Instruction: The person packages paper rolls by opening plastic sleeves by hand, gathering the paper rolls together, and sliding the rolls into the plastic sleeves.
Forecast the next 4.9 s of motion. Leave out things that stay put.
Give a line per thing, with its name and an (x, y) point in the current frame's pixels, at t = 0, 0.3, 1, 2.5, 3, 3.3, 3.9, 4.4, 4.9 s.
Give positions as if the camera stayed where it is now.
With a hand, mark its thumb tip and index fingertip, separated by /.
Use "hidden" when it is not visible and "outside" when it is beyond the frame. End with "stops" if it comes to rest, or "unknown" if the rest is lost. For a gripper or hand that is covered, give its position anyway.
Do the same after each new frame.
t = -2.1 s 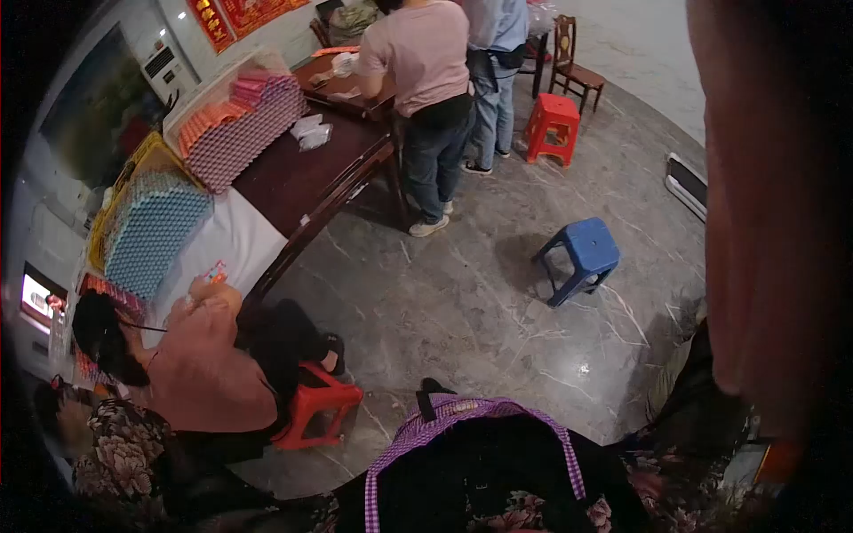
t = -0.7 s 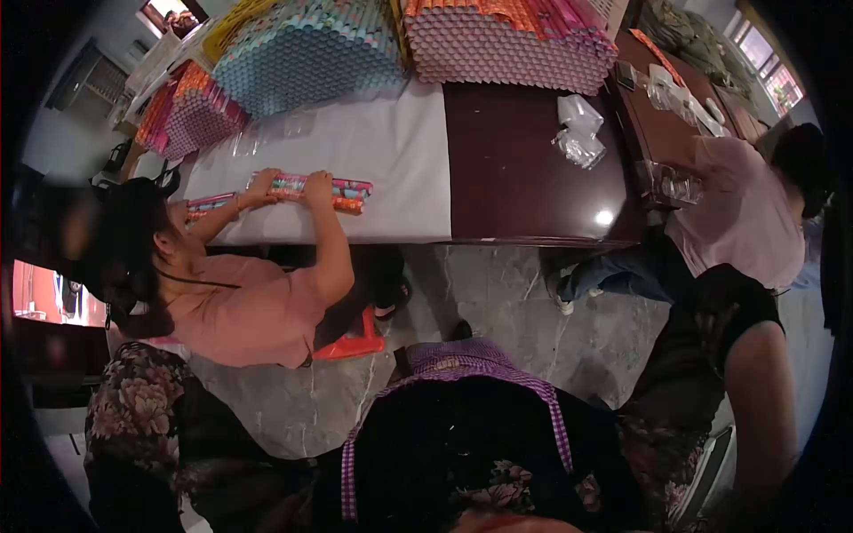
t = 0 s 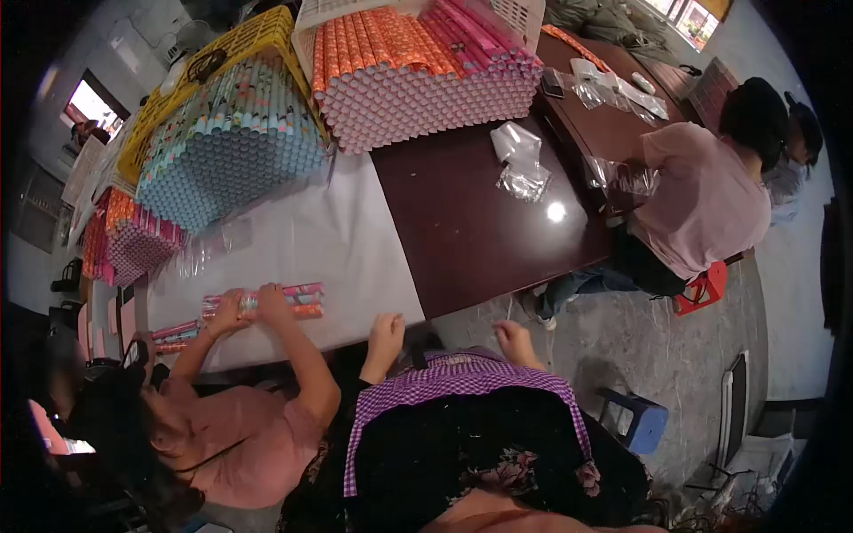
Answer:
clear plastic sleeve: hidden hidden hidden (484, 129) (439, 222) (429, 225) (419, 197) (408, 214) (386, 222)
left hand: (398, 320)/(397, 313) (401, 310)/(400, 302) (395, 287)/(389, 284) (419, 221)/(429, 225) (395, 259)/(396, 268) (385, 247)/(383, 261) (348, 221)/(357, 235) (322, 231)/(333, 241) (295, 249)/(304, 247)
right hand: (500, 322)/(499, 316) (462, 302)/(464, 299) (446, 271)/(445, 272) (463, 176)/(466, 173) (447, 248)/(449, 243) (459, 217)/(465, 198) (506, 166)/(503, 172) (552, 182)/(549, 184) (571, 105)/(570, 100)

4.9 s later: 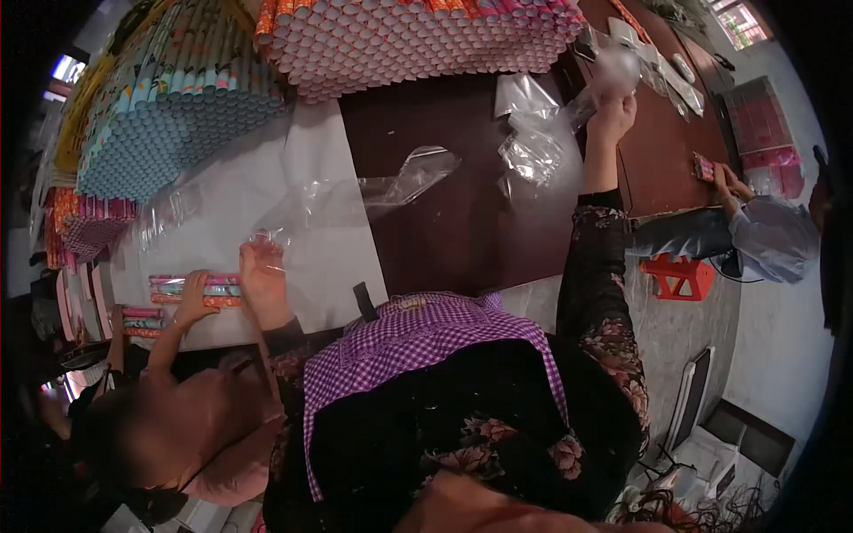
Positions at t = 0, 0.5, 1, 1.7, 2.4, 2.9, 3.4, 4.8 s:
clear plastic sleeve: (353, 197) (347, 202) (357, 206) (344, 200) (350, 191) (242, 313) (242, 313) (371, 245)
clear plastic sleeve: (586, 107) (488, 118) (445, 211) stops
clear plastic sleeve: hidden hidden hidden (533, 93) (606, 98) (487, 183) (396, 214) (473, 283)
left hand: (240, 248)/(251, 244) (271, 223)/(274, 216) (315, 193)/(329, 186) (354, 220)/(323, 204) (393, 204)/(374, 183) (395, 223)/(374, 198) (368, 245)/(367, 258) (395, 246)/(391, 217)
right hand: (618, 88)/(617, 81) (488, 113)/(481, 95) (406, 209)/(376, 171) (572, 70)/(563, 68) (694, 75)/(685, 58) (459, 124)/(457, 111) (377, 247)/(375, 243) (441, 344)/(443, 338)

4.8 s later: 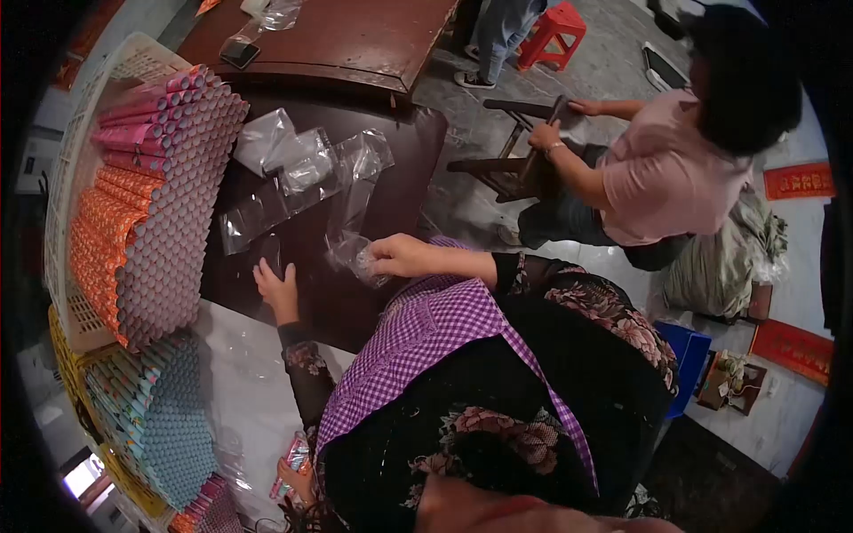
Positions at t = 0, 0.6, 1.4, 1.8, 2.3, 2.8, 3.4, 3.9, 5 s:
clear plastic sleeve: (260, 286) (257, 287) (244, 377) (214, 392) (232, 378) (256, 380) (268, 392) (241, 367) (230, 306)
clear plastic sleeve: (356, 207) (346, 200) (217, 261) (264, 195) hidden hidden (227, 222) stops
left hand: (290, 264)/(264, 256) (268, 284)/(267, 285) (267, 373)/(264, 365) (238, 397)/(238, 391) (247, 371)/(251, 364) (292, 384)/(288, 374) (294, 395)/(286, 384) (263, 399)/(255, 401) (222, 395)/(217, 396)
right hand: (374, 270)/(373, 264) (363, 243)/(359, 238) (177, 261)/(164, 268) (205, 185)/(205, 174) (285, 269)/(267, 262) (298, 354)/(277, 360) (280, 364)/(278, 363) (227, 351)/(232, 349) (235, 133)/(244, 142)

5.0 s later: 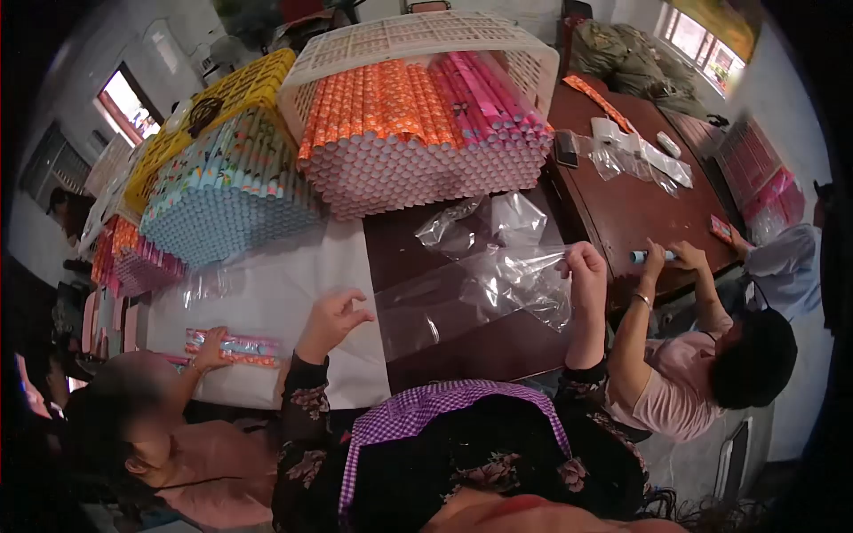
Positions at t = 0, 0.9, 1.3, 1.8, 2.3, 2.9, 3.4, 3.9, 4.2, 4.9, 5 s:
clear plastic sleeve: (460, 296) (394, 258) (404, 281) (385, 283) (356, 265) (346, 248) stops
clear plastic sleeve: (520, 273) (520, 273) (520, 273) (474, 259) (471, 240) (425, 205) (399, 225) (367, 336) (366, 332) (418, 307) (428, 304)
left hand: (367, 307)/(360, 301) (280, 215)/(275, 209) (396, 271)/(390, 256) (423, 316)/(421, 298) (417, 274)/(416, 266) (434, 240)/(427, 223) (355, 276)/(348, 255) (408, 321)/(402, 319) (410, 322)/(401, 325) (437, 333)/(400, 294) (439, 328)/(401, 293)
right hand: (570, 249)/(567, 257) (497, 268)/(496, 269) (445, 275)/(444, 277) (459, 241)/(466, 226) (468, 193)/(470, 191) (459, 175)/(455, 178) (458, 206)/(451, 202) (433, 299)/(426, 281) (422, 319)/(423, 308) (483, 291)/(475, 289) (476, 298)/(467, 297)

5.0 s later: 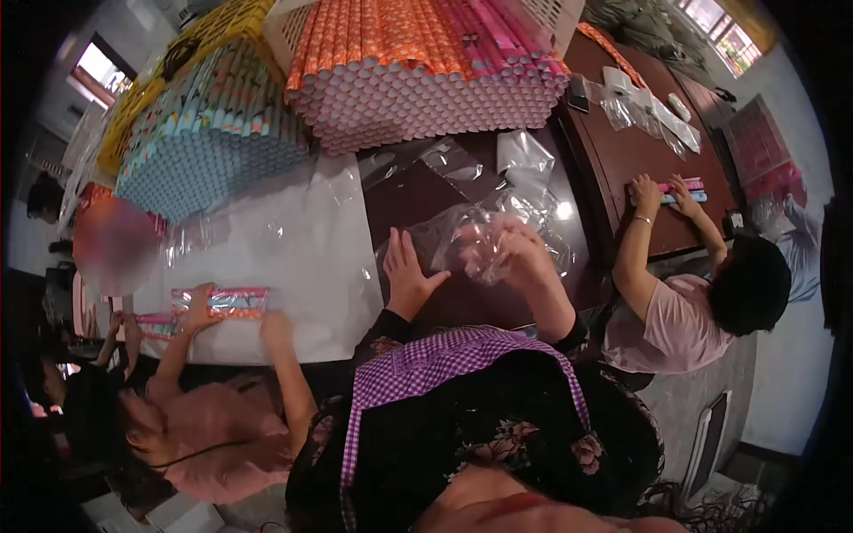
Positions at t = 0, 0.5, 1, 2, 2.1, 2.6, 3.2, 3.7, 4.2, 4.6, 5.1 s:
clear plastic sleeve: (453, 240) (417, 223) (416, 248) (434, 243) stops
pink paper roll: hidden hidden hidden (492, 24) (490, 22) (493, 28) (439, 160) (409, 201) (401, 214) (395, 219) (405, 276)
left hand: (447, 273)/(406, 232) (339, 232)/(328, 215) (322, 257)/(317, 240) (364, 282)/(360, 262) (366, 281)/(363, 261) (371, 260)/(367, 239) (385, 158)/(414, 153) (413, 175)/(413, 183) (380, 166)/(393, 180) (363, 175)/(377, 191) (318, 218)/(326, 231)
right hand: (508, 234)/(495, 233) (506, 213)/(495, 214) (494, 235)/(494, 237) (502, 43)/(507, 44) (504, 43)/(508, 43) (505, 49)/(511, 54) (513, 266)/(496, 260) (486, 307)/(476, 278) (475, 310)/(468, 317) (477, 318)/(466, 318) (477, 329)/(477, 325)

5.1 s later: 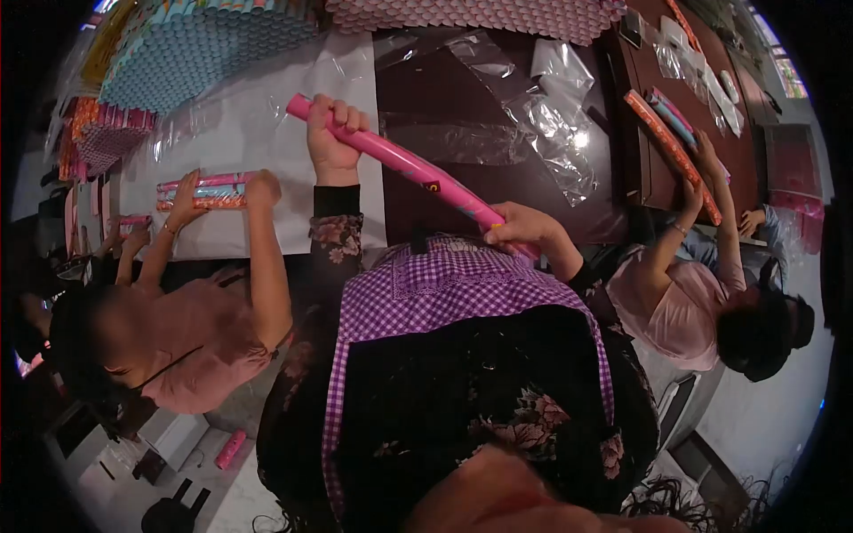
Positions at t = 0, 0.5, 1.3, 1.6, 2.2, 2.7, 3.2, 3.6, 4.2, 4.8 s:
pink paper roll: (416, 169) (465, 197) (474, 181) (465, 180) (437, 173) (425, 169) (425, 169) (430, 169) (452, 172) (481, 174)
light blue patterned paper roll: hidden hidden hidden hidden hidden hidden outside outside (324, 16) (479, 210)
left hand: (321, 96)/(329, 111) (355, 137)/(368, 147) (382, 174)/(380, 169) (384, 174)/(381, 169) (380, 175)/(378, 167) (376, 171)/(372, 165) (375, 170)/(371, 164) (377, 170)/(373, 164) (378, 172)/(376, 164) (382, 171)/(384, 162)
right hand: (485, 240)/(485, 235) (451, 206)/(448, 179) (456, 190)/(450, 166) (451, 161)/(444, 139) (191, 19)/(184, 5) (185, 21)/outside outside outside (381, 96)/(381, 92) (564, 266)/(561, 245)

